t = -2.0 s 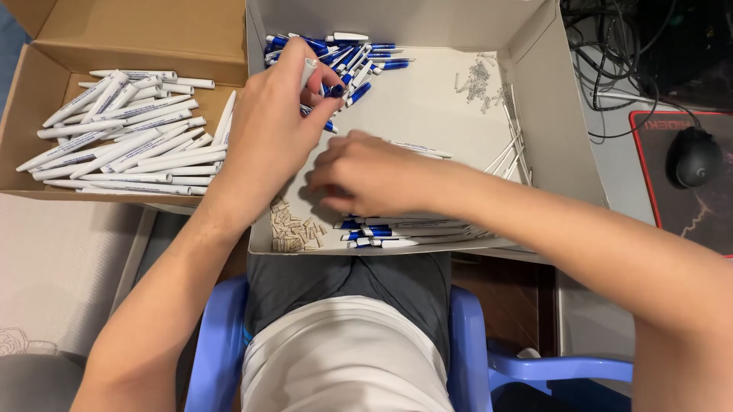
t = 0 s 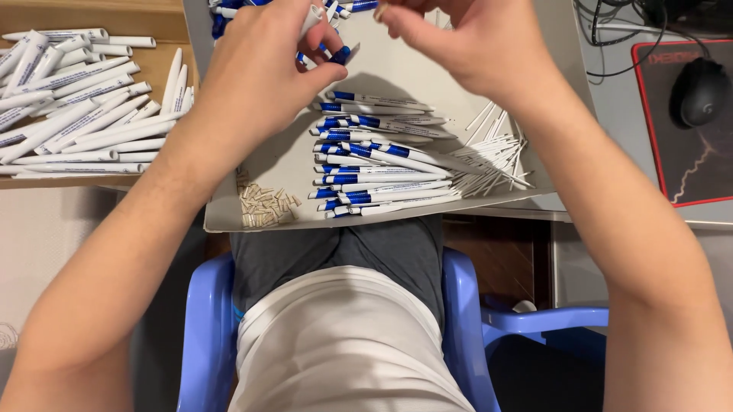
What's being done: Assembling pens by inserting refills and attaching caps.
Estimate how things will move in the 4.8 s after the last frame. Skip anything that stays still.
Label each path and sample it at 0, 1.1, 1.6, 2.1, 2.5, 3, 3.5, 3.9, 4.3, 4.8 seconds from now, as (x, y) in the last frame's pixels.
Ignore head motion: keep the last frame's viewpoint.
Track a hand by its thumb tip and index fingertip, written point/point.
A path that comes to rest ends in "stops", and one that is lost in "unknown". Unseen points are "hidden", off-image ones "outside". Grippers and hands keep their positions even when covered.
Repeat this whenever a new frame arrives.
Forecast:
white pen barrel: (310, 19) (325, 38) (320, 25) (346, 59) (343, 62) (346, 67) (352, 79) (358, 82) (356, 75) (358, 84)
blue pen cap with white clip: (339, 55) (349, 71) (364, 55) (409, 23) (404, 46) (398, 55) (402, 70) (394, 78) (404, 69) (391, 81)
left hand: (339, 70)/(336, 14) (345, 87)/(323, 53) (364, 76)/(327, 40) (336, 68)/(362, 32) (343, 65)/(352, 60) (351, 71)/(358, 61) (355, 88)/(364, 73) (353, 88)/(374, 73) (351, 84)/(372, 64) (369, 99)/(370, 83)
right hand: (384, 13)/(388, 7) (356, 59)/(360, 64) (379, 48)/(373, 39) (412, 33)/(404, 18) (398, 53)/(391, 47) (390, 64)/(390, 56) (391, 84)/(393, 64) (389, 76)/(389, 78) (394, 78)/(385, 75) (397, 75)/(425, 115)

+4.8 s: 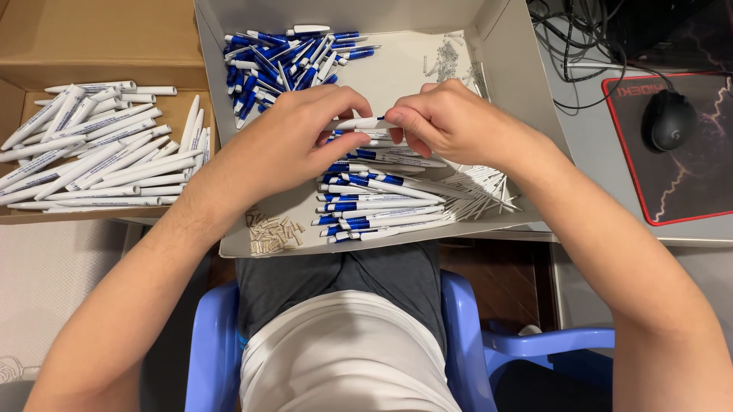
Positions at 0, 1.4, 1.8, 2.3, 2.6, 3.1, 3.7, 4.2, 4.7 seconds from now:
white pen barrel: (355, 124) (359, 133) (358, 133) (359, 135) (360, 137) (362, 138) stops
blue pen cap with white clip: (384, 120) (405, 125) (403, 127) (406, 128) (405, 130) (405, 132) (399, 137) (398, 135) (406, 131)
left hand: (365, 136)/(365, 122) (358, 144)/(371, 127) (356, 142)/(366, 126) (359, 145)/(363, 136) (359, 146)/(363, 140) (359, 149)/(361, 142) (360, 149)/(359, 142) (357, 148)/(359, 141) (360, 154)/(366, 137)
right hand: (388, 115)/(415, 148) (401, 139)/(403, 125) (402, 143)/(398, 114) (405, 134)/(395, 116) (405, 136)/(406, 128) (404, 136)/(407, 133) (409, 130)/(417, 149) (406, 134)/(412, 138) (405, 136)/(406, 131)

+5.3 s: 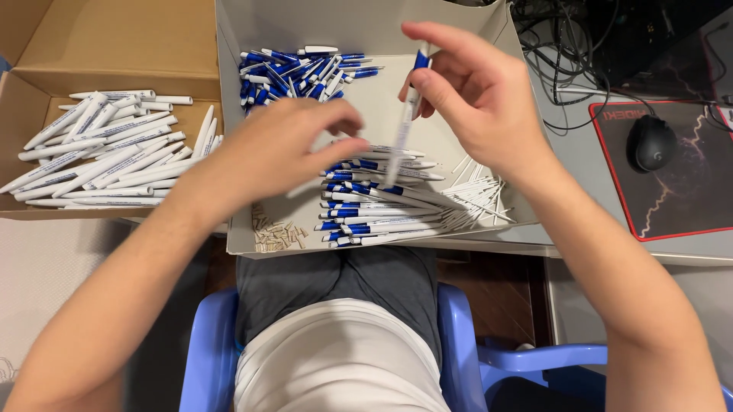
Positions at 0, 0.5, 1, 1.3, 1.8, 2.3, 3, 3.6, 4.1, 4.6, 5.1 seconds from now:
blue pen cap with white clip: hidden (295, 129) (299, 133) (297, 143) (293, 160) hidden hidden hidden hidden hidden hidden
thin white ink refill: hidden hidden hidden (458, 168) (449, 163) (422, 115) (364, 141) (351, 181) (357, 162) (364, 153) (366, 153)
small metal spring: hidden hidden hidden hidden hidden hidden hidden hidden hidden (415, 151) (401, 147)
left hand: (367, 147)/(362, 135) (291, 130)/(299, 123) (280, 137)/(281, 130) (273, 129)/(276, 140) (269, 130)/(273, 145) (360, 131)/(360, 93) (343, 149)/(339, 162) (334, 174)/(336, 190) (340, 168)/(336, 180) (340, 161)/(340, 171) (340, 159)/(337, 172)
right hand: (415, 73)/(407, 29) (368, 216)/(352, 203) (453, 144)/(449, 141) (472, 165)/(468, 161) (470, 161)/(470, 160) (437, 117)/(430, 116) (475, 88)/(464, 93) (453, 104)/(469, 110) (461, 97)/(475, 110) (424, 138)/(420, 150) (413, 149)/(416, 147)

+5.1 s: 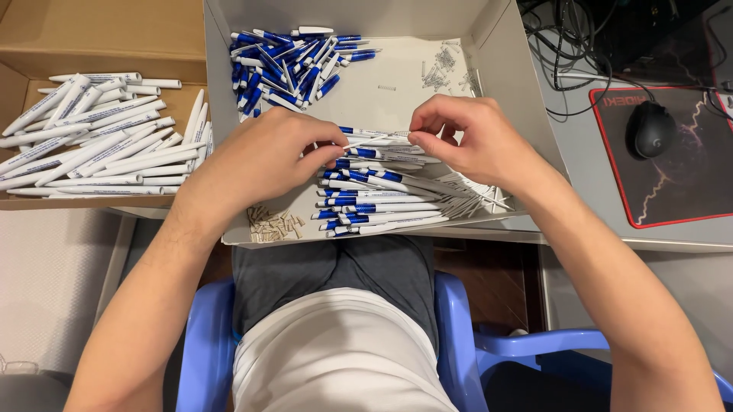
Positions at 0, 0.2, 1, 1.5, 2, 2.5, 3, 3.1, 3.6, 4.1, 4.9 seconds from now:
thin white ink refill: (364, 142) (366, 144) (366, 160) (364, 159) (363, 155) (381, 128) (401, 84) (411, 86) (405, 109) (402, 111) (402, 94)
small metal spring: (400, 135) (399, 139) hidden hidden (379, 150) (400, 113) (408, 58) (414, 59) (395, 96) (391, 100) (386, 87)
left hand: (337, 148)/(335, 162) (338, 150)/(337, 161) (348, 166)/(344, 174) (347, 161)/(338, 172) (347, 157)/(340, 169) (359, 150)/(358, 155) (321, 100)/(318, 96) (254, 60)/(251, 50) (171, 119)/(166, 123) (196, 127)/(179, 139) (129, 19)/(152, 22)
right hand: (412, 137)/(415, 136) (409, 141)/(412, 139) (389, 153)/(388, 156) (383, 146)/(401, 167) (384, 144)/(393, 162) (377, 142)/(361, 137) (391, 102)/(384, 106) (406, 98)/(410, 107) (412, 117)/(407, 119) (414, 122)/(409, 122) (414, 101)/(406, 101)

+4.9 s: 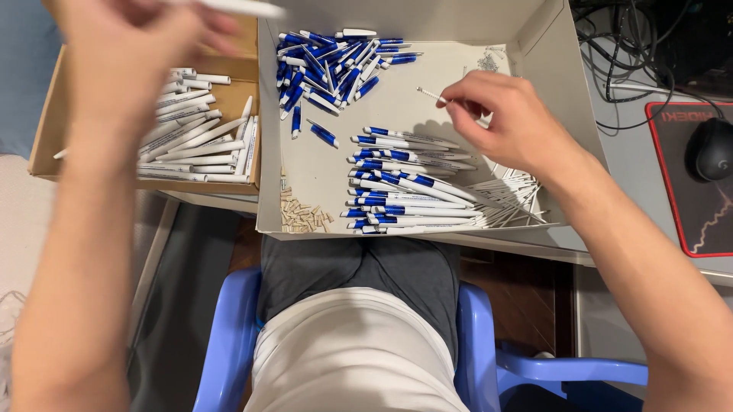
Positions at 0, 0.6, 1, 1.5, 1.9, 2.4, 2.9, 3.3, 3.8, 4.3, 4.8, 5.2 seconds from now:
thin white ink refill: (440, 98) (448, 94) (438, 105) (463, 111) (420, 60) (406, 38) (399, 38) (403, 38) (371, 12) outside outside outside
white pen barrel: (235, 6) (368, 95) (378, 103) (398, 111) (384, 84) (376, 68) (373, 66) (378, 68) (352, 47) (355, 43) (330, 22) (330, 22)
blue pen cap with white clip: hidden hidden hidden hidden hidden hidden hidden hidden (406, 55) (380, 83) (345, 54) (342, 52)
left hand: (192, 19)/(211, 22) (352, 105)/(340, 99) (368, 114)/(361, 106) (387, 116)/(405, 114) (373, 98)/(378, 95) (361, 88)/(369, 81) (359, 88)/(370, 76) (364, 97)/(377, 77) (344, 75)/(356, 72) (400, 100)/(365, 72) (354, 73)/(329, 54) (350, 68)/(330, 54)
right hand: (451, 106)/(443, 105) (461, 93)/(449, 95) (449, 105)/(433, 102) (452, 111)/(437, 84) (495, 59)/(483, 57) (480, 89)/(470, 93) (377, 99)/(372, 97) (382, 105)/(379, 96) (403, 41)/(405, 51) (384, 74)/(375, 72) (353, 178)/(361, 186) (313, 196)/(297, 197)

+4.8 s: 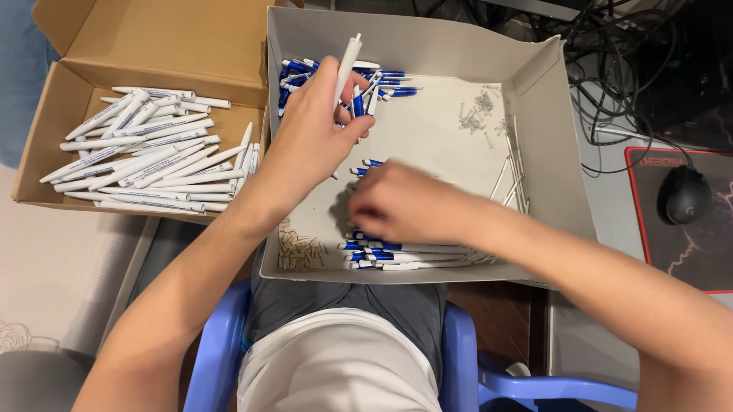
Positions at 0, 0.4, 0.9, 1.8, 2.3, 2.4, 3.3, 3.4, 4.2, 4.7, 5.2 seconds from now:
white pen barrel: (345, 72) (344, 71) (344, 70) (357, 88) (364, 94) (368, 96) (371, 105) (374, 109) stops
blue pen cap with white clip: (357, 103) (354, 100) (352, 96) (378, 127) (379, 130) (381, 132) (393, 143) stops
left hand: (364, 120)/(342, 104) (360, 114)/(343, 103) (357, 109)/(350, 98) (395, 137)/(354, 121) (395, 138)/(357, 126) (400, 143)/(365, 127) (399, 154)/(363, 134) (405, 157)/(396, 142) (405, 156)/(368, 144) (402, 148)/(364, 138) (409, 153)/(372, 143)
right hand: (357, 218)/(364, 226) (314, 230)/(297, 230) (339, 228)/(350, 225) (416, 161)/(416, 152) (412, 157)/(414, 152) (412, 157)/(414, 151) (417, 160)/(413, 153) (417, 166)/(415, 157) (419, 162)/(420, 158) (423, 153)/(412, 148) (425, 145)/(406, 145)

